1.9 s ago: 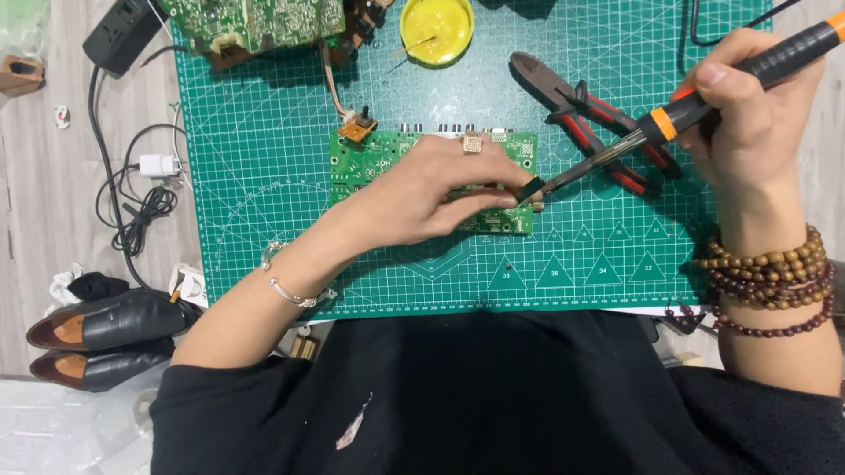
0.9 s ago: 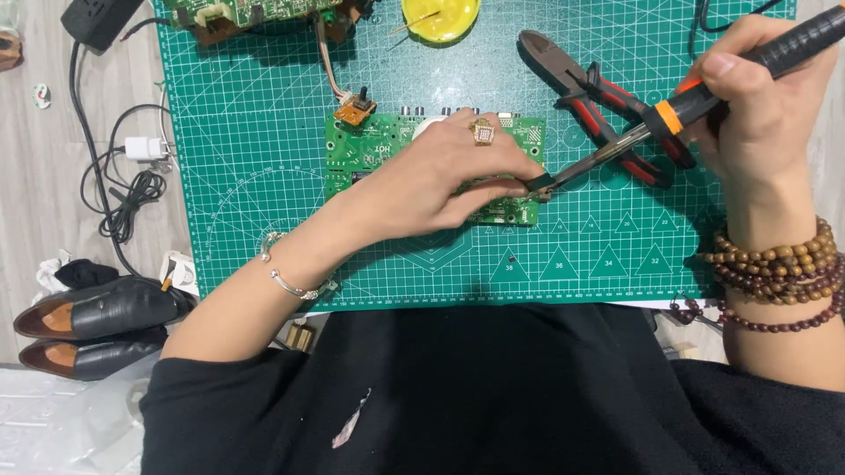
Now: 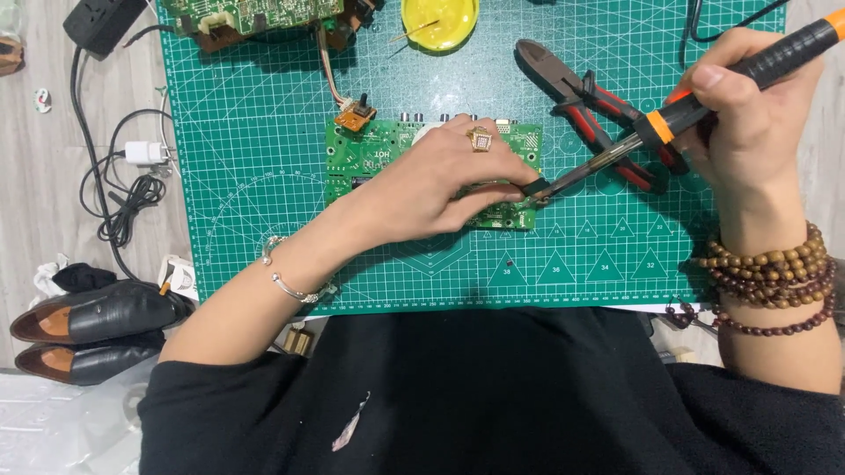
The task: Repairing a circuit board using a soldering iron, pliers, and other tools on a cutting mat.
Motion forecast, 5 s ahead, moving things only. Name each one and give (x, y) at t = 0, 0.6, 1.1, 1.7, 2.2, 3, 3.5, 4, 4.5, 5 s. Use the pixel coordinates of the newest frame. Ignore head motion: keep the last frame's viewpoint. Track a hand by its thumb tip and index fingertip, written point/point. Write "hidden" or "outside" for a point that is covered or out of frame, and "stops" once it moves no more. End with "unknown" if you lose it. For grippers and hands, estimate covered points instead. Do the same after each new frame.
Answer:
black and orange soldering iron: (677, 117) (674, 119) (669, 120) (665, 122) stops
right hand: (701, 71)/(695, 89) (696, 72)/(693, 90) (688, 76)/(682, 91) (681, 80)/(675, 96) (677, 87)/(674, 99) (675, 81)/(671, 96) (684, 80)/(682, 95) (678, 82)/(674, 97) stops

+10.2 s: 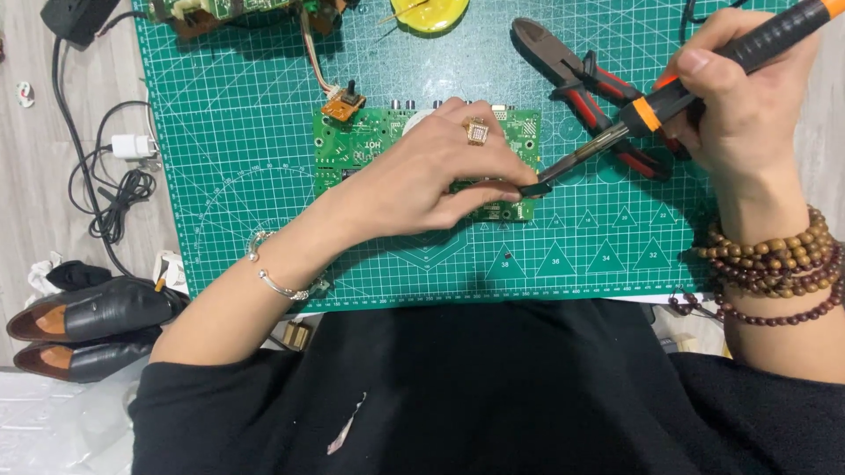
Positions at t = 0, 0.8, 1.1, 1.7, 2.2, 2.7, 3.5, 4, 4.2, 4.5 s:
right hand: (682, 56)/(680, 75) (683, 55)/(687, 72) (681, 57)/(686, 67) (687, 52)/(689, 62) (684, 53)/(689, 58) (686, 54)/(684, 63) (696, 50)/(694, 62) (686, 57)/(684, 66) stops

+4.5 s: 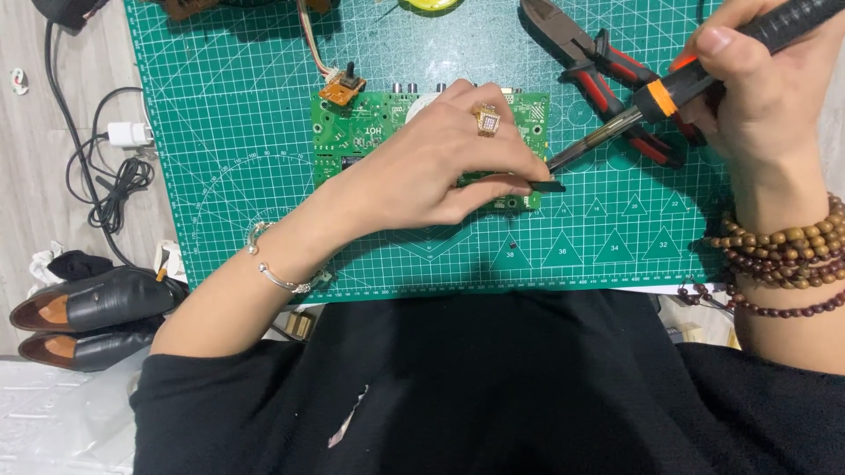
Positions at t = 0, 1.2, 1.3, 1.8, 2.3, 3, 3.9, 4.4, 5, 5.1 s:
black and orange soldering iron: (680, 87) (696, 75) (703, 73) outside outside outside outside outside stops
black tweezers: (543, 186) (534, 184) (525, 178) (495, 93) (490, 90) (487, 99) (485, 101) (489, 120) (542, 122) (525, 131)
left hand: (522, 188)/(536, 182) (518, 193)/(530, 189) (514, 188)/(532, 185) (493, 122)/(501, 105) (495, 119)/(493, 107) (489, 120)/(499, 116) (490, 121)/(490, 121) (491, 147)/(504, 126) (499, 180)/(510, 123) (506, 171)/(512, 124)
right hand: (711, 34)/(707, 42) (728, 20)/(725, 33) (741, 18)/(732, 27) outside outside outside outside outside (562, 102)/(560, 97) (547, 115)/(543, 111)

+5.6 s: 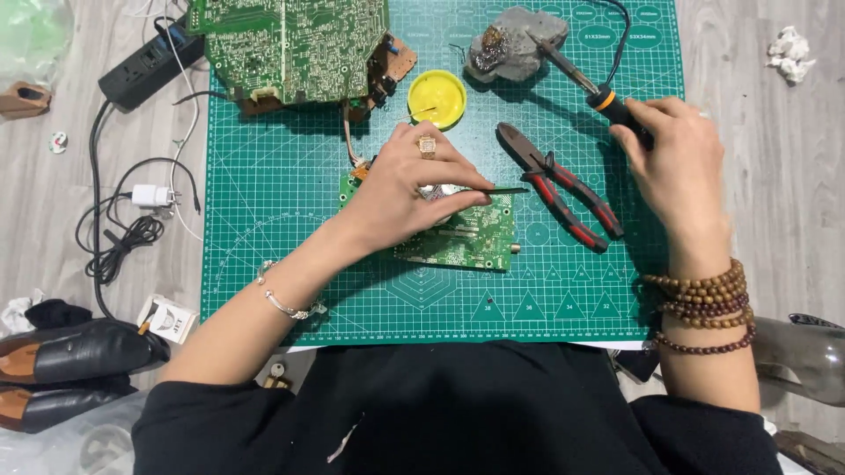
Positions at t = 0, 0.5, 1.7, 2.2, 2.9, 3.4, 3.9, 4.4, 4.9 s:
black tweezers: (494, 191) (490, 184) (513, 229) (512, 230) (513, 231) (511, 231) (515, 228) stops
left hand: (482, 204)/(486, 190) (483, 204)/(482, 191) (471, 232)/(478, 219) (469, 226)/(473, 221) (474, 239)/(472, 231) (474, 240)/(471, 236) (475, 240)/(473, 232) stops
right hand: (621, 132)/(629, 102) (611, 129)/(643, 91) (511, 223)/(514, 227) (510, 219)/(514, 226) (512, 222)/(516, 225) (508, 220)/(511, 227) (510, 215)/(513, 222) (508, 215)/(514, 225) (499, 237)/(506, 235)

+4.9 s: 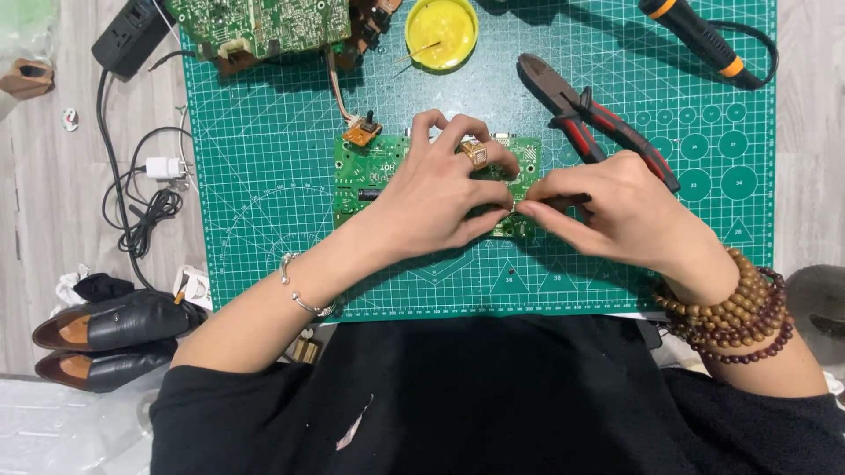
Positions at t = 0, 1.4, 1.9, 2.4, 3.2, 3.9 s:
black tweezers: (554, 202) (560, 181) (572, 178) (574, 170) (654, 120) (570, 134)
left hand: (500, 210)/(495, 200) (500, 203)/(498, 196) (503, 211)/(505, 196) (506, 204)/(509, 192) (505, 191)/(514, 170) (505, 152)/(512, 141)
right hand: (529, 212)/(539, 209) (536, 192)/(535, 198) (544, 192)/(540, 194) (549, 185)/(542, 182) (621, 126)/(607, 124) (675, 27)/outside

